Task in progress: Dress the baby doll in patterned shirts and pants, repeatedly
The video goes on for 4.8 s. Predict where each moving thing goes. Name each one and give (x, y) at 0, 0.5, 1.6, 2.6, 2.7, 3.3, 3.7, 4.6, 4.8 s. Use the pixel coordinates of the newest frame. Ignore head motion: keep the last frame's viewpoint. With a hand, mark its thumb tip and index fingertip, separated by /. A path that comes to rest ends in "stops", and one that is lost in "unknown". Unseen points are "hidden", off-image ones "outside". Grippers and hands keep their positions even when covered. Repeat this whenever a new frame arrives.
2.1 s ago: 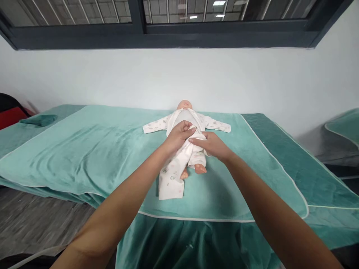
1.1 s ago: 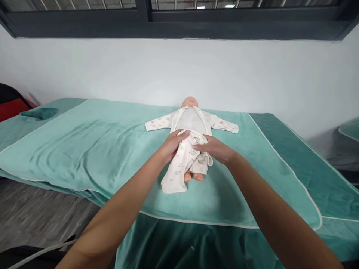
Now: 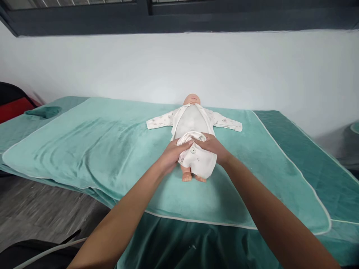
white patterned baby pants: (196, 157) (202, 179) (190, 173) (190, 172) (191, 171) (185, 167) (184, 161) stops
left hand: (195, 141)/(196, 142) (197, 176)/(197, 166) (183, 170)/(184, 169) (185, 182)/(182, 174) (185, 182)/(183, 173) (171, 152)/(170, 150) (170, 142)/(168, 141) (172, 146)/(171, 151) (164, 141)/(168, 143)
right hand: (189, 140)/(190, 141) (195, 162)/(193, 162) (189, 161)/(194, 162) (190, 158)/(191, 155) (191, 158)/(191, 155) (189, 158)/(191, 157) (189, 148)/(190, 150) (190, 150)/(192, 152) (186, 149)/(191, 150)

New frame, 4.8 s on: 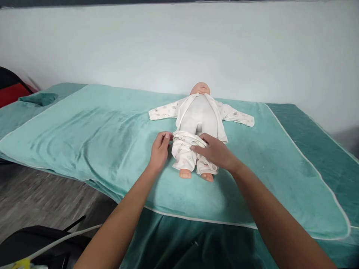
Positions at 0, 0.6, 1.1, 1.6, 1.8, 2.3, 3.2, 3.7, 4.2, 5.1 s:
white patterned baby pants: (191, 154) (193, 150) (197, 152) (197, 152) (197, 152) (198, 158) (198, 148) (197, 149) (197, 153) (201, 147)
left hand: (169, 135)/(172, 137) (177, 117)/(175, 114) (186, 109)/(181, 114) (164, 109)/(160, 113) (162, 115)/(162, 111) (188, 140)/(191, 138) (185, 121)/(181, 123) (184, 116)/(180, 125) (180, 134)/(181, 129) (183, 121)/(181, 121)
right hand: (193, 144)/(199, 146) (203, 119)/(204, 120) (215, 105)/(219, 113) (238, 115)/(239, 115) (231, 111)/(231, 113) (215, 151)/(212, 145) (217, 121)/(221, 123) (215, 135)/(216, 134) (213, 142)/(215, 139) (222, 124)/(223, 122)

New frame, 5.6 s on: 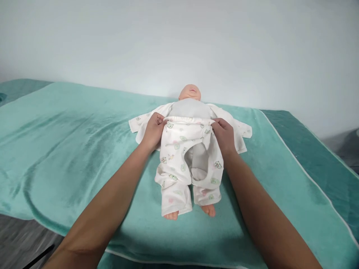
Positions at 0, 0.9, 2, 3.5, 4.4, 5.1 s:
left hand: (168, 122)/(164, 122) (169, 109)/(165, 114) (173, 129)/(174, 123) (174, 120)/(171, 120) (168, 108)/(167, 110) (190, 110)/(184, 110)
right hand: (211, 126)/(210, 127) (204, 114)/(206, 119) (203, 128)/(204, 129) (202, 126)/(201, 122) (205, 116)/(206, 119) (200, 113)/(204, 112)

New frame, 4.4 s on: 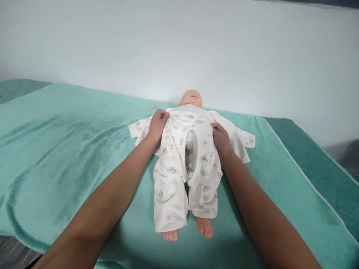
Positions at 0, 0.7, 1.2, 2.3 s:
left hand: (169, 114)/(168, 117) (192, 119)/(186, 118) (189, 107)/(184, 109) (180, 112)/(189, 110)
right hand: (208, 124)/(209, 128) (203, 122)/(206, 121) (203, 112)/(205, 119) (201, 115)/(193, 112)

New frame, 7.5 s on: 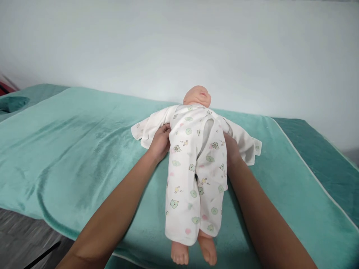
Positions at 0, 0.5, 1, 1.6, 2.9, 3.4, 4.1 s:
white patterned baby pants: (195, 170) (193, 169) (193, 171) (193, 170) (184, 185) (189, 173) (188, 183)
left hand: (178, 127)/(178, 126) (179, 111)/(181, 113) (186, 114)/(180, 116) (181, 112)/(183, 113) (152, 236)/(152, 236) (188, 238)/(205, 223) (197, 254)/(206, 251)
right hand: (215, 128)/(213, 134) (211, 116)/(209, 116) (203, 116)/(209, 121) (206, 112)/(204, 113) (189, 262)/(177, 267) (207, 221)/(204, 220) (220, 257)/(215, 259)

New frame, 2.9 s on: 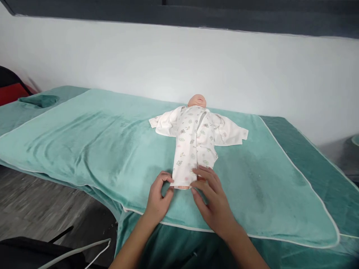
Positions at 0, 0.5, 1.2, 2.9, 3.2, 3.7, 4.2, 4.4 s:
left hand: (172, 184)/(172, 182) (197, 182)/(208, 172) (203, 186)/(209, 183) (185, 133)/(185, 135) (180, 136)/(182, 139) (175, 143)/(180, 147) (170, 146)/(177, 147) (167, 142)/(172, 141)
right hand: (198, 190)/(192, 188) (209, 175)/(206, 174) (217, 192)/(214, 192) unknown

